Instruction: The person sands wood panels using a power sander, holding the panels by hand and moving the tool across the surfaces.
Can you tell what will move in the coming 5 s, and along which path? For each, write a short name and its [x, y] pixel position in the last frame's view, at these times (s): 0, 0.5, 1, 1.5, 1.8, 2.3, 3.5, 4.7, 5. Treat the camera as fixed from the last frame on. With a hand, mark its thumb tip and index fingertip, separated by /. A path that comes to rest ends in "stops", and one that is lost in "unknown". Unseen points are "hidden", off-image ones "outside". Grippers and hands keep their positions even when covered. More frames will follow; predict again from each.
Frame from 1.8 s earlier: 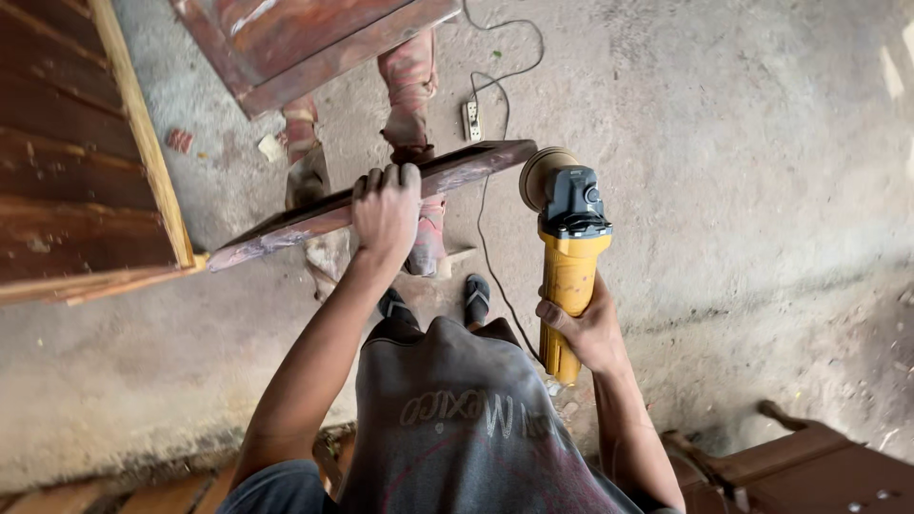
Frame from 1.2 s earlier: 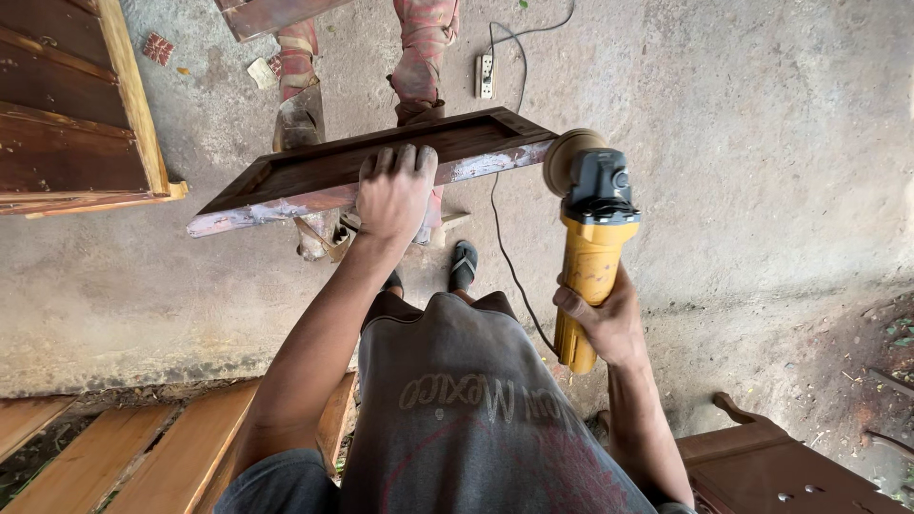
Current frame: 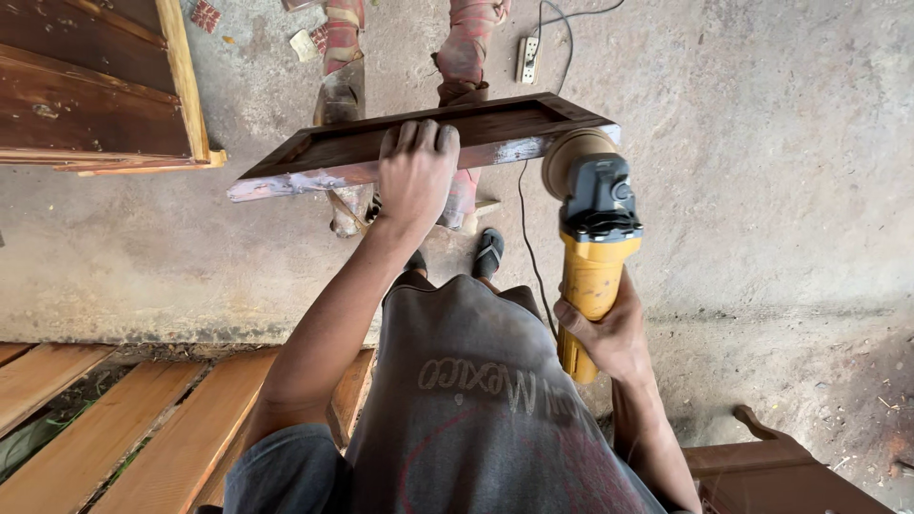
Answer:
yellow and black power sander: [597, 251] [558, 253] [544, 255] [533, 255] [608, 251] [531, 256] [596, 253] [632, 248] [610, 252]
right hand: [556, 304]/[580, 264] [525, 307]/[551, 265] [516, 308]/[543, 267] [513, 310]/[538, 267] [565, 299]/[590, 265] [518, 308]/[544, 263] [571, 304]/[595, 264] [594, 294]/[619, 260] [579, 299]/[605, 262]

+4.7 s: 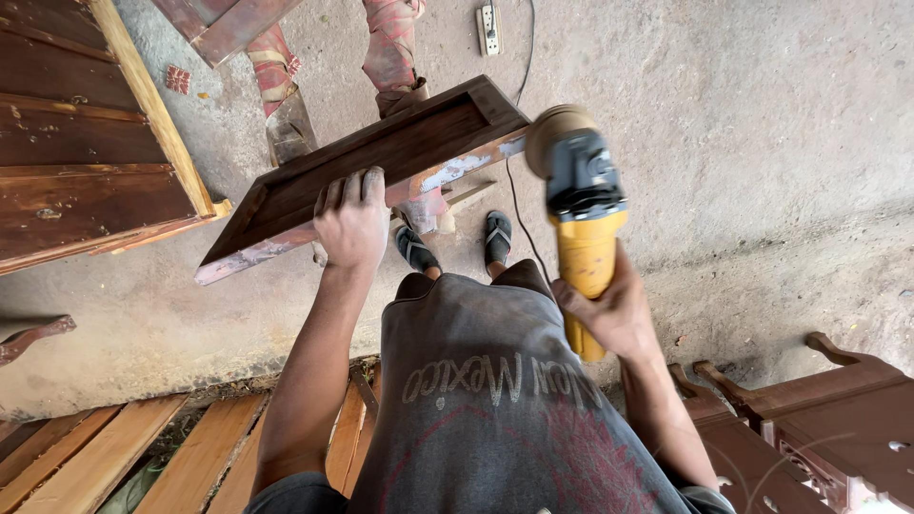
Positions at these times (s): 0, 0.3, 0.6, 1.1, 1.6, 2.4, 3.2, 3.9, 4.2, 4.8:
yellow and black power sander: [586, 230] [564, 239] [594, 235] [599, 233] [509, 249] [554, 242] [652, 214] [419, 285] [294, 319] [254, 320]
brown wooden panel with white filler patches: [366, 171] [369, 171] [369, 172] [364, 169] [359, 170] [362, 170] [357, 165] [364, 174] [326, 183] [315, 179]
left hand: [366, 179]/[370, 167] [363, 178]/[367, 165] [364, 179]/[366, 166] [363, 176]/[365, 161] [345, 193]/[343, 179] [342, 184]/[342, 172] [342, 183]/[341, 168] [247, 239]/[214, 219] [233, 236]/[206, 214] [249, 226]/[229, 203]
right hand: [554, 288]/[578, 244] [539, 296]/[564, 249] [557, 290]/[582, 249] [560, 291]/[583, 249] [484, 313]/[507, 261] [519, 302]/[547, 260] [605, 279]/[623, 245] [414, 358]/[423, 309] [291, 382]/[303, 331] [244, 384]/[272, 333]

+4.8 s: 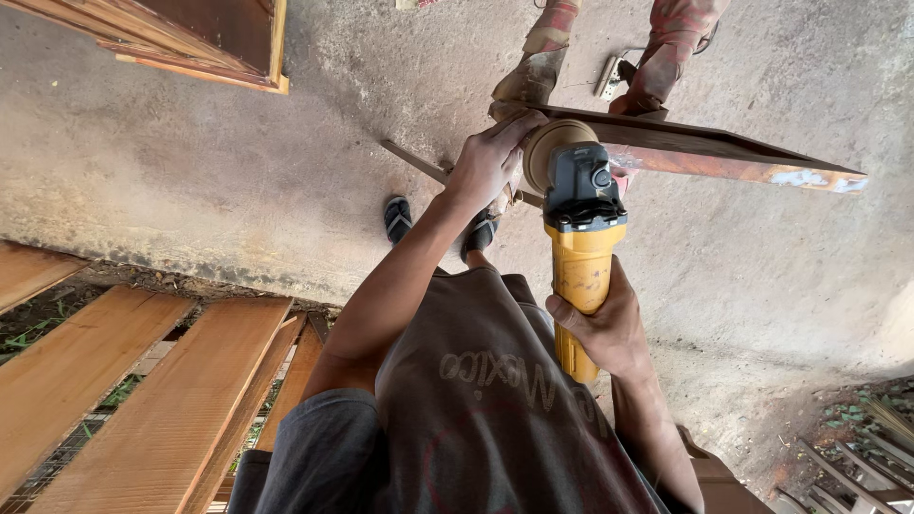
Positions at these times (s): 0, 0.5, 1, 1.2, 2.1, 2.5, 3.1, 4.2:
yellow and black power sander: [584, 244] [592, 246] [626, 250] [595, 243] [586, 244] [601, 247] [611, 256] [590, 249]
right hand: [549, 301]/[572, 262] [554, 304]/[577, 263] [576, 306]/[603, 272] [557, 299]/[582, 261] [556, 299]/[579, 261] [566, 298]/[587, 266] [578, 308]/[598, 274] [558, 302]/[586, 263]

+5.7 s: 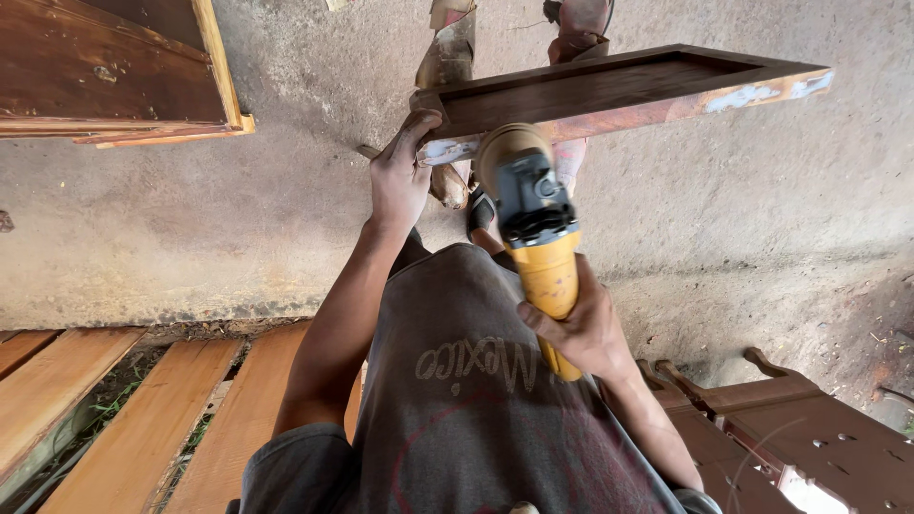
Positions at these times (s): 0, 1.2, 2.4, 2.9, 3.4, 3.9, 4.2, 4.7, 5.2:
yellow and black power sander: [541, 250] [490, 236] [492, 169] [536, 169] [729, 190] [557, 159] [531, 158] [688, 145] [851, 173]
brown wooden panel with white filler patches: [617, 100] [608, 93] [619, 34] [612, 39] [601, 42] [605, 34] [596, 35] [572, 47] [586, 55]
left hand: [435, 148]/[432, 119] [437, 133]/[432, 111] [425, 77]/[413, 39] [426, 84]/[410, 50] [420, 83]/[408, 58] [423, 78]/[406, 52] [421, 78]/[408, 54] [416, 85]/[407, 62] [443, 95]/[422, 60]
right hand: [521, 312]/[547, 261] [477, 301]/[505, 251] [473, 232]/[501, 181] [515, 231]/[540, 183] [662, 235]/[686, 203] [538, 209]/[566, 166] [522, 211]/[550, 152] [645, 192]/[666, 157] [794, 199]/[800, 180]

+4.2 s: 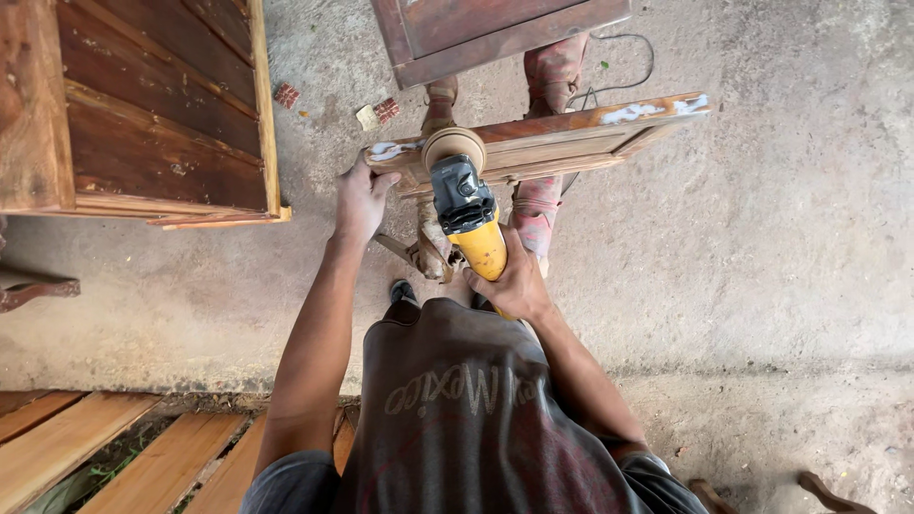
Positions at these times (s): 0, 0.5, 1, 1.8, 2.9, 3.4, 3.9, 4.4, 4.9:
yellow and black power sander: [473, 230] [610, 223] [762, 249] [779, 312] [786, 321] [823, 278] [884, 213] [890, 197] [913, 198]
brown wooden panel with white filler patches: [531, 143] [517, 151] [523, 157] [562, 193] [529, 167] [549, 154] [598, 144] [588, 149] [677, 122]
left hand: [395, 172]/[385, 155] [391, 177]/[384, 161] [405, 182]/[388, 158] [574, 204]/[583, 179] [519, 180]/[521, 150] [617, 165]/[646, 128] [665, 154]/[683, 134] [585, 155]/[590, 134] [619, 185]/[570, 184]
right hand: [466, 273]/[490, 226] [575, 262]/[595, 234] [713, 271]/[723, 256] [744, 323]/[741, 318] [747, 332]/[746, 328] [779, 296]/[776, 289] [855, 245]/[846, 234] [865, 233]/[852, 220] [880, 237]/[874, 216]

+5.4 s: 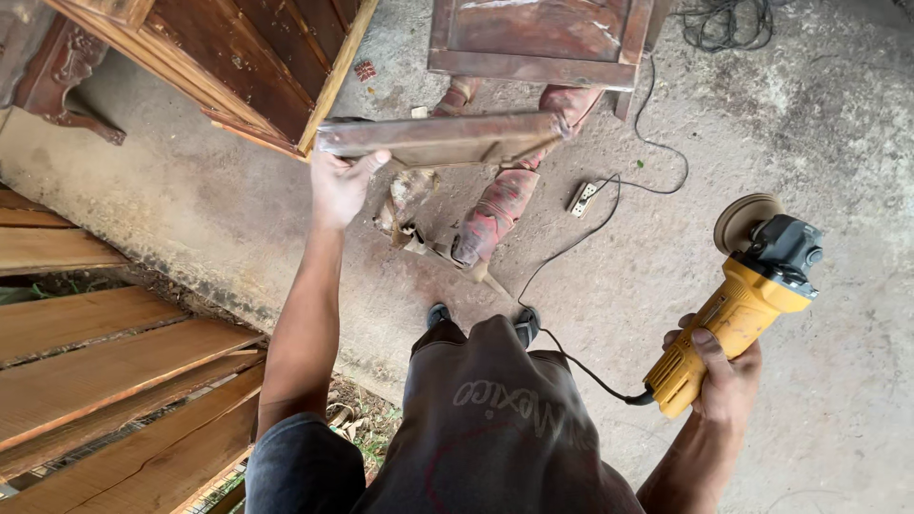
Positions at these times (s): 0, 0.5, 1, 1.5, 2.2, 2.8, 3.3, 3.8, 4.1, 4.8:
yellow and black power sander: [747, 297] [666, 280] [668, 299] [540, 309] [435, 325] [437, 329] [439, 330] [599, 352] [643, 357] [562, 345]
brown wooden panel with white filler patches: [443, 140] [459, 139] [461, 172] [487, 186] [477, 192] [488, 191] [478, 194] [398, 142] [366, 132] [407, 189]
left hand: [386, 148]/[371, 134] [397, 156]/[372, 132] [399, 186]/[375, 168] [412, 206]/[394, 179] [433, 223]/[413, 186] [437, 226]/[417, 190] [421, 229]/[408, 199] [339, 148]/[282, 104] [305, 122]/[256, 72] [433, 205]/[455, 180]
right hand: [700, 333]/[711, 312] [614, 325]/[629, 294] [620, 356]/[631, 316] [509, 376]/[524, 324] [403, 386]/[429, 340] [400, 391]/[430, 347] [402, 391]/[432, 347] [540, 399]/[567, 365] [585, 391]/[608, 366] [512, 394]/[543, 354]

